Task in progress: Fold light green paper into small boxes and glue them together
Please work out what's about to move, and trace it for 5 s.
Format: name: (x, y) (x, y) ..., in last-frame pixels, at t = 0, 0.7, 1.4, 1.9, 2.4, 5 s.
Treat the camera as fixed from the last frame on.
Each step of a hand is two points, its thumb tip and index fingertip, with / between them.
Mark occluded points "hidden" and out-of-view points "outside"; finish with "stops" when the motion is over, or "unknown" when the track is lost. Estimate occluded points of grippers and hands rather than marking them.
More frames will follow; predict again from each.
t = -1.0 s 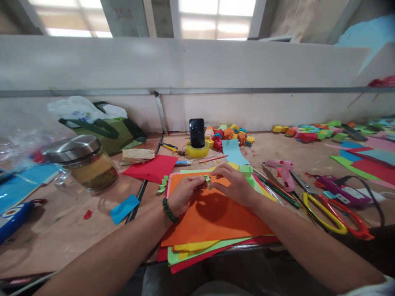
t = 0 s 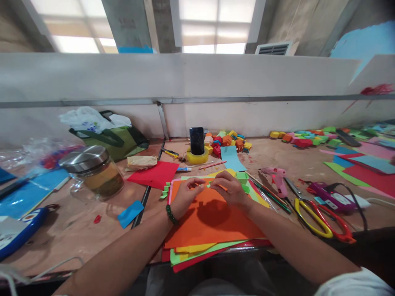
accordion-folded light green paper strip: (165, 191) (165, 191) (165, 191) (185, 184) (208, 177) (216, 199)
tiny folded light green paper piece: (209, 186) (201, 188) (226, 175) stops
left hand: (205, 188)/(206, 185) (206, 186)/(201, 189) (156, 183)/(160, 180) unknown
right hand: (213, 186)/(211, 189) (280, 199)/(271, 193) (271, 208)/(263, 201) (283, 191)/(276, 192) (273, 180)/(273, 180) (288, 186)/(285, 182)

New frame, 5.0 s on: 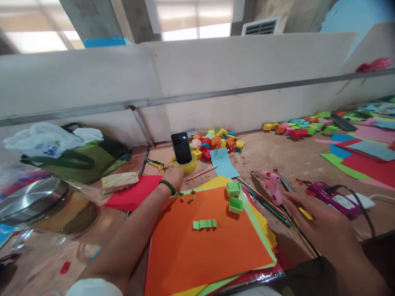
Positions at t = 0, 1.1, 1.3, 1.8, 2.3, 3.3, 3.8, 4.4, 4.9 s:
pink hot glue gun: (270, 182) (270, 182) (270, 182) (270, 182) (270, 182) (267, 179) (275, 172) (259, 173) (260, 170)
long translucent glue stick: hidden (161, 142) (221, 165) (316, 162) outside (278, 212) (297, 224) outside outside
left hand: (186, 177)/(184, 178) (155, 137)/(151, 138) (214, 151)/(207, 153) unknown
right hand: (285, 203)/(281, 195) (231, 211)/(220, 200) (268, 169)/(245, 163) (332, 156)/(313, 156) outside/(391, 178) (272, 191)/(280, 194) (268, 190)/(279, 198) (336, 205)/(322, 191) (320, 200)/(307, 192)

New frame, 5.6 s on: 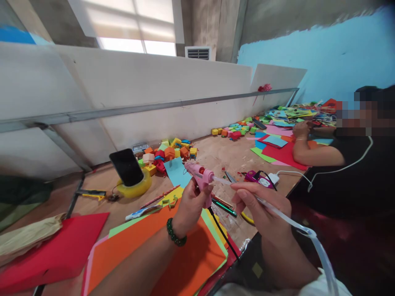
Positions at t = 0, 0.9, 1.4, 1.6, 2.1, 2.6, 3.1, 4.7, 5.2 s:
pink hot glue gun: (201, 176) (204, 181) (206, 183) (203, 181) (197, 175) (191, 173) (193, 175) hidden (233, 189)
long translucent glue stick: (307, 231) (312, 210) (291, 210) (282, 211) (274, 178) (261, 166) (260, 178) hidden (282, 203)
left hand: (217, 183)/(209, 185) (210, 188)/(207, 188) (213, 190)/(209, 191) (211, 188)/(208, 189) (205, 180)/(201, 181) (200, 176)/(198, 177) (202, 178)/(203, 178) (163, 259)/(166, 237) (190, 217)/(184, 208)
right hand: (239, 191)/(230, 187) (239, 181)/(241, 179) (237, 184)/(235, 183) (239, 188)/(239, 178) (228, 168)/(231, 179) (224, 165)/(226, 167) (227, 171)/(218, 166) unknown

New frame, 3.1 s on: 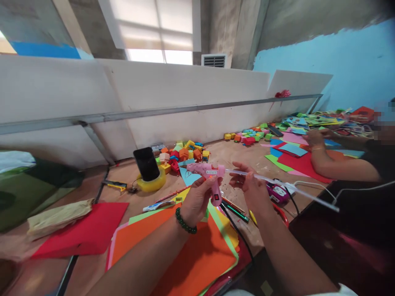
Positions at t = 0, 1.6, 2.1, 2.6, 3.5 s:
pink hot glue gun: (210, 173) hidden (256, 191) (235, 208) (209, 226)
long translucent glue stick: (278, 183) hidden (300, 209) (272, 212) (256, 232)
accordion-folded light green paper strip: hidden (175, 242) (176, 240) (178, 239) (174, 225)
left hand: (218, 178)/(218, 178) (177, 250)/(180, 230) (203, 215)/(197, 205) (181, 239)/(179, 244) (171, 227)/(171, 223)

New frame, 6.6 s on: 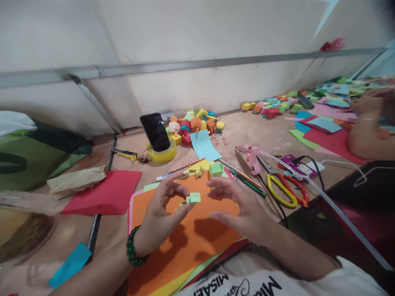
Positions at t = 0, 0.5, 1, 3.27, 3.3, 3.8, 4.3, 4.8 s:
accordion-folded light green paper strip: (193, 199) (204, 214) (194, 211) (174, 201) (176, 202) (184, 219) (172, 201) (182, 214)
thin wooden stick: (242, 173) (242, 173) (242, 173) (242, 173) (242, 174) (243, 185) (245, 200) (215, 205)
left hand: (191, 200)/(184, 175) (199, 236)/(208, 243) (199, 220)/(204, 211) (174, 204)/(172, 192) (175, 205)/(173, 194) (184, 218)/(186, 218) (174, 197)/(170, 190) (183, 216)/(182, 208)
right hand: (206, 214)/(205, 183) (198, 209)/(196, 204) (199, 219)/(199, 209) unknown

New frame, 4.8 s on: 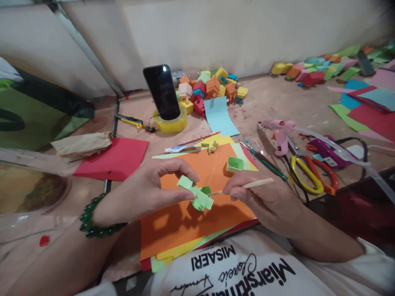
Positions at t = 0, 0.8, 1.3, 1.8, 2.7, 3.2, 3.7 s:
accordion-folded light green paper strip: (195, 191) (197, 197) (198, 198) (200, 198) (196, 193) (200, 201) (204, 204)
thin wooden stick: (241, 187) (238, 193) (244, 197) (244, 201) (239, 201) (300, 214) (264, 212)
left hand: (197, 194)/(195, 185) (198, 199)/(200, 197) (199, 202)/(200, 199) (205, 200)/(205, 201) (202, 198)/(205, 197) (199, 203)/(204, 210) (201, 202)/(204, 207)
right hand: (234, 189)/(230, 199) (236, 198)/(227, 208) (242, 199)/(231, 210) (236, 205)/(228, 213) (237, 207)/(229, 215) (286, 218)/(271, 232) (243, 215)/(239, 225)

